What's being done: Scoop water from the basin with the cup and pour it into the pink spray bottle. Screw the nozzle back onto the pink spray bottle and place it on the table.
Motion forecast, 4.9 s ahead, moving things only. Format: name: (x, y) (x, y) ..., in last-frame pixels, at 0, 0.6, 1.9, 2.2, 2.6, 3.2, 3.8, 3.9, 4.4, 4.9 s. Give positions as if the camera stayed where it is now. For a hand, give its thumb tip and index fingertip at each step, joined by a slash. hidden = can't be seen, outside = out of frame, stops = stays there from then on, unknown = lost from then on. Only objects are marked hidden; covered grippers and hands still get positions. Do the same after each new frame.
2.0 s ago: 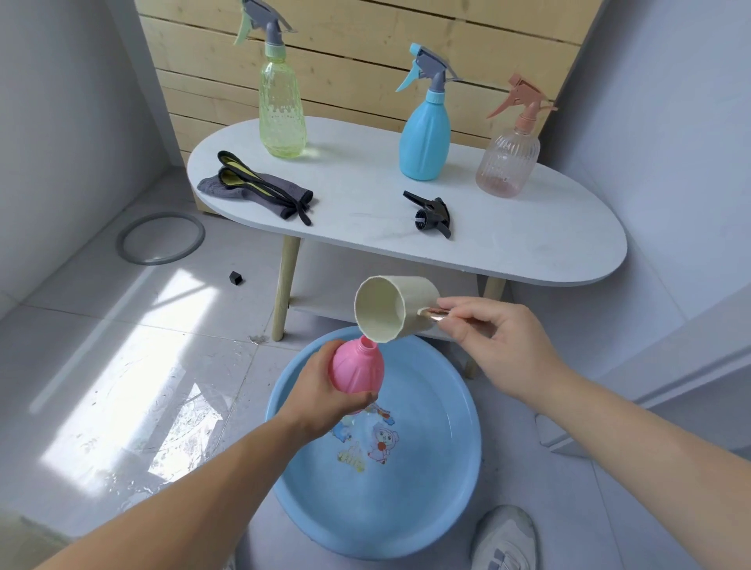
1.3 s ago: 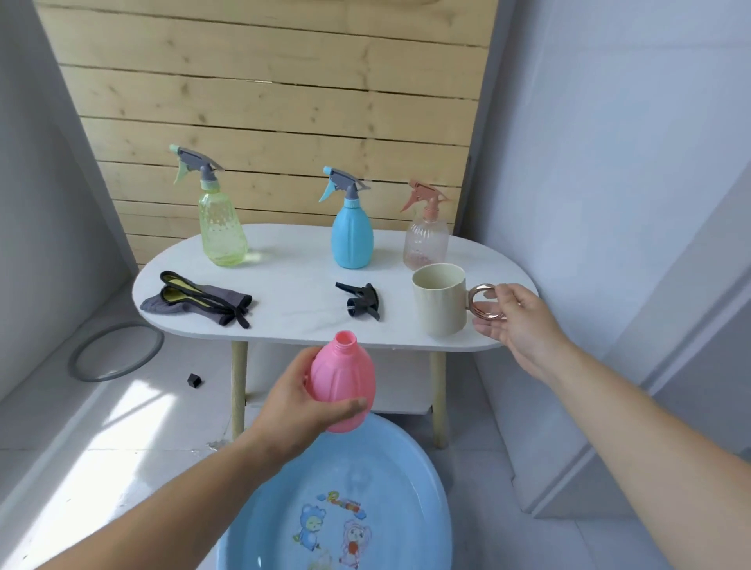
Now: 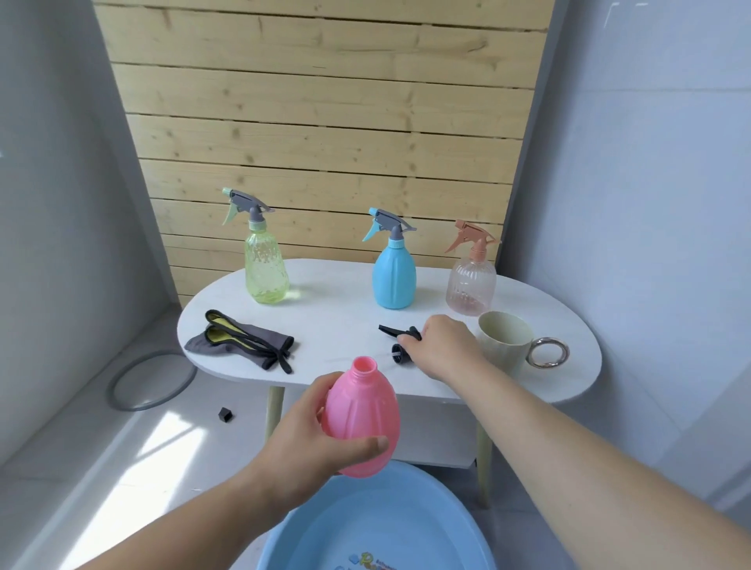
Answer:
pink spray bottle: (361, 420) (360, 425) (386, 411) (380, 412) (380, 413) (379, 414) (375, 410) stops
black spray nozzle: (402, 342) (402, 344) (385, 295) (375, 314) (381, 321) (389, 320) (389, 319) (390, 320) (389, 325) (389, 329)
left hand: (383, 451)/(365, 384) (381, 457)/(361, 387) (412, 435)/(384, 375) (407, 433)/(381, 373) (408, 433)/(383, 373) (406, 430)/(380, 374) (403, 427)/(375, 367) stops
right hand: (405, 335)/(425, 345) (396, 344)/(414, 346) (385, 327)/(393, 304) (382, 349)/(374, 316) (384, 362)/(373, 329) (378, 366)/(384, 338) (372, 353)/(386, 344) (369, 360)/(399, 350) (411, 306)/(383, 316) (405, 298)/(412, 352)

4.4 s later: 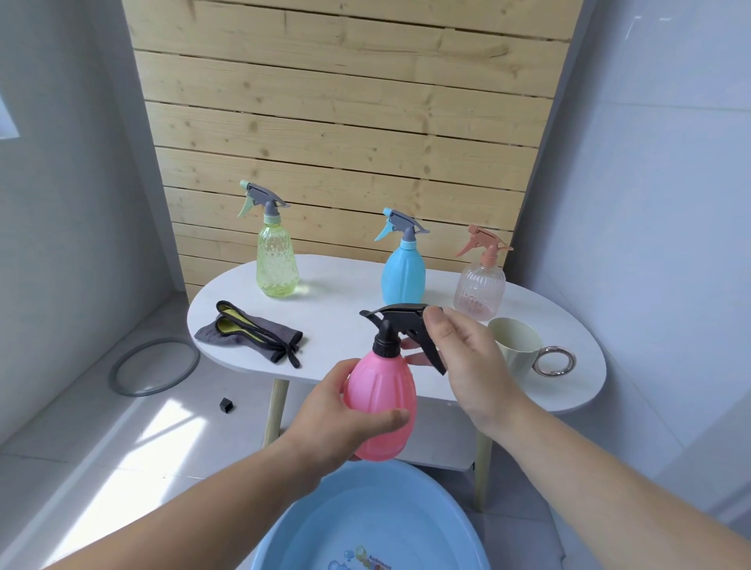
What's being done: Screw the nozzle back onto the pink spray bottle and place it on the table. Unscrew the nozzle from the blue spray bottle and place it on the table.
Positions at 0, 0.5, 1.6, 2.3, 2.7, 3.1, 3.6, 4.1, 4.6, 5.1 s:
pink spray bottle: (380, 404) (384, 407) (401, 420) (394, 381) (356, 307) (336, 274) (339, 273) stops
black spray nozzle: (402, 326) (403, 330) (406, 343) (400, 301) (346, 236) (330, 219) (330, 221) (336, 220) stops
left hand: (410, 418)/(382, 364) (413, 421)/(387, 367) (409, 437)/(410, 388) (419, 418)/(385, 352) (370, 329)/(348, 284) (345, 294)/(332, 256) (340, 289)/(332, 247) (346, 288)/(339, 255) (349, 298)/(320, 258) (353, 304)/(345, 287)
right hand: (427, 308)/(399, 317) (424, 300)/(427, 353) (410, 354)/(390, 336) (401, 325)/(395, 312) (366, 249)/(363, 248) (355, 267)/(341, 259) (350, 269)/(342, 255) (353, 271)/(356, 256) (397, 256)/(417, 255) (393, 243)/(402, 246)

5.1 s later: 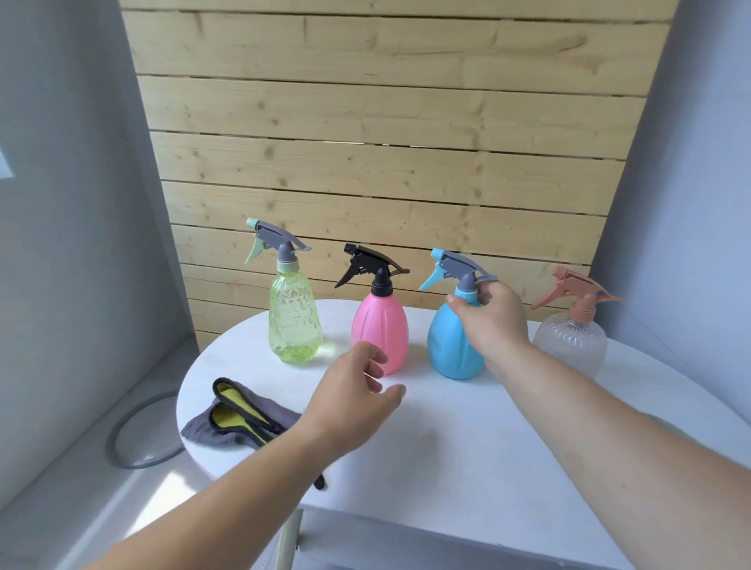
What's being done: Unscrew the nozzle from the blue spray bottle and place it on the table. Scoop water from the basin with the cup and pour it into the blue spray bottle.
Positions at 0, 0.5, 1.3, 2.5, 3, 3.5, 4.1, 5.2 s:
cream cup with ring handle: (667, 425) (667, 425) (667, 425) (667, 425) (667, 425) (667, 425) (644, 469) outside
blue spray bottle: (455, 338) (526, 468) outside outside outside outside outside outside
blue and grey spray nozzle: (456, 271) (569, 325) (692, 507) (657, 366) (508, 437) (498, 461) stops
left hand: (398, 384)/(386, 359) (570, 568)/(482, 425) outside outside outside outside outside outside
right hand: (448, 293)/(459, 295) (543, 365)/(544, 379) outside/(628, 547) (634, 391)/(635, 390) (487, 442)/(497, 458) (500, 456)/(522, 492) outside/(747, 456) outside

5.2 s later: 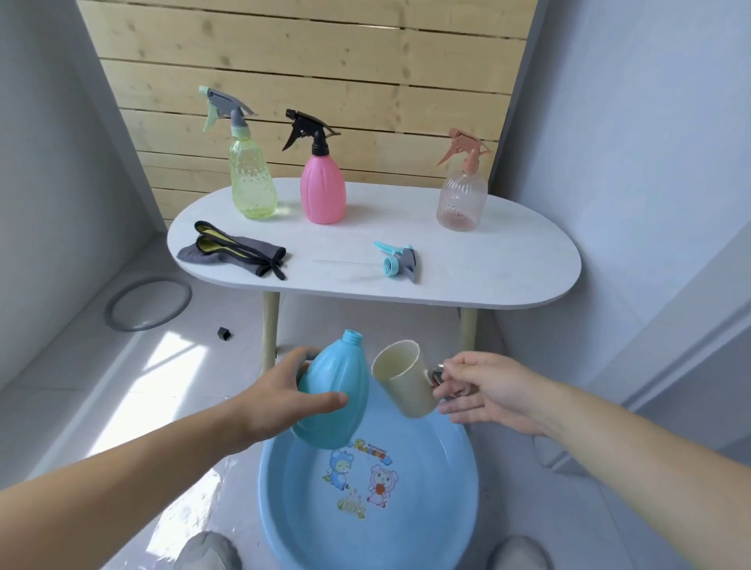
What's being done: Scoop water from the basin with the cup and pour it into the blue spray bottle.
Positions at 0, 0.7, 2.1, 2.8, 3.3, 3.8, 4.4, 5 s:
cream cup with ring handle: (405, 378) (397, 472) (387, 393) (393, 339) (390, 341) (395, 332) stops
blue spray bottle: (332, 393) (333, 430) (337, 421) (345, 402) (346, 408) (346, 409) stops
left hand: (347, 400)/(335, 362) (347, 445)/(332, 405) (348, 444)/(330, 393) (356, 424)/(340, 369) (357, 434)/(342, 374) (355, 433)/(347, 373) (355, 435)/(347, 375) (357, 438)/(348, 379)
right hand: (445, 366)/(445, 381) (420, 451)/(418, 459) (432, 403)/(427, 421) (452, 346)/(441, 366) (444, 348)/(438, 366) (444, 336)/(442, 356) (443, 338)/(439, 354) (440, 342)/(433, 351)

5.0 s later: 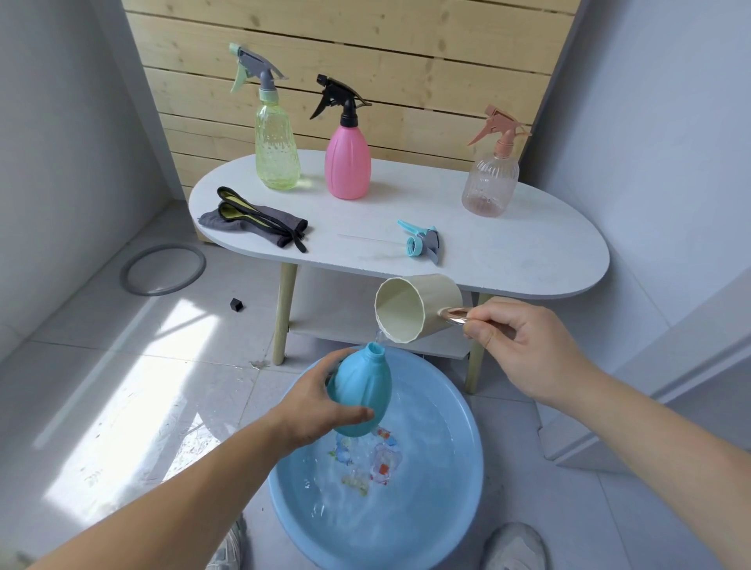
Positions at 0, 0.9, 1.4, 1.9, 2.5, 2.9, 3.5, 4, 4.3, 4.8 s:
cream cup with ring handle: (418, 308) (413, 305) (407, 302) (401, 327) (402, 418) (403, 419) (399, 416) (399, 368) (416, 327) (420, 307)
blue spray bottle: (360, 391) (360, 392) (360, 394) (349, 394) (351, 400) (353, 395) (351, 398) (339, 382) (356, 377) (366, 375)
left hand: (370, 415)/(365, 356) (369, 415)/(365, 358) (372, 419)/(366, 360) (358, 417)/(348, 361) (364, 420)/(349, 373) (366, 415)/(350, 370) (365, 418)/(347, 370) (355, 403)/(342, 357) (373, 401)/(360, 346) (379, 398)/(367, 342)
right hand: (465, 325)/(458, 333) (459, 334)/(458, 343) (459, 334)/(460, 347) (434, 353)/(435, 371) (416, 412)/(415, 429) (415, 414)/(416, 430) (415, 414)/(413, 429) (439, 378)/(436, 399) (472, 342)/(464, 367) (484, 323)/(474, 342)

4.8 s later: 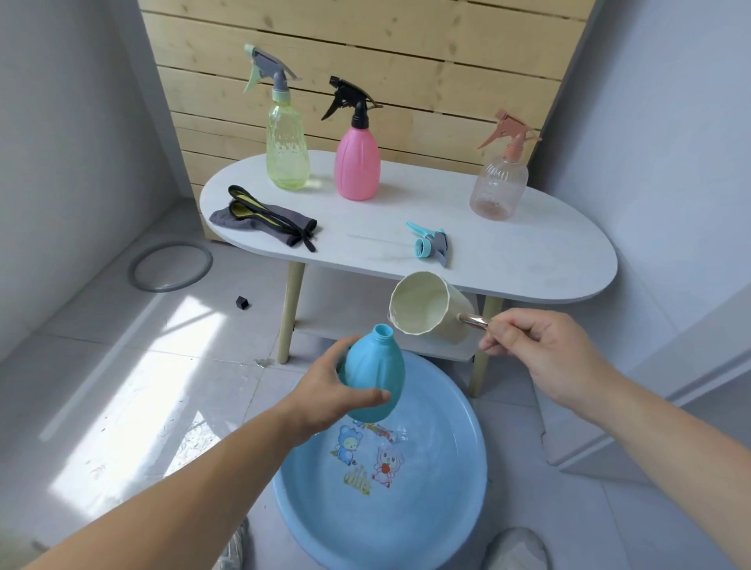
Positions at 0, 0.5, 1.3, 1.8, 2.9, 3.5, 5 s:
cream cup with ring handle: (429, 308) (431, 307) (434, 302) (433, 301) (430, 294) (415, 305) (402, 427)
blue spray bottle: (373, 375) (377, 377) (375, 380) (375, 382) (374, 388) (372, 389) (360, 385)
left hand: (386, 398)/(375, 343) (389, 400)/(378, 345) (387, 403)/(377, 349) (388, 406)/(378, 352) (387, 412)/(376, 355) (384, 412)/(373, 358) (377, 407)/(362, 360)
right hand: (494, 325)/(483, 344) (493, 323)/(479, 340) (485, 323)/(481, 338) (483, 326)/(479, 336) (478, 333)/(478, 341) (463, 347)/(464, 357) (417, 417)/(415, 432)

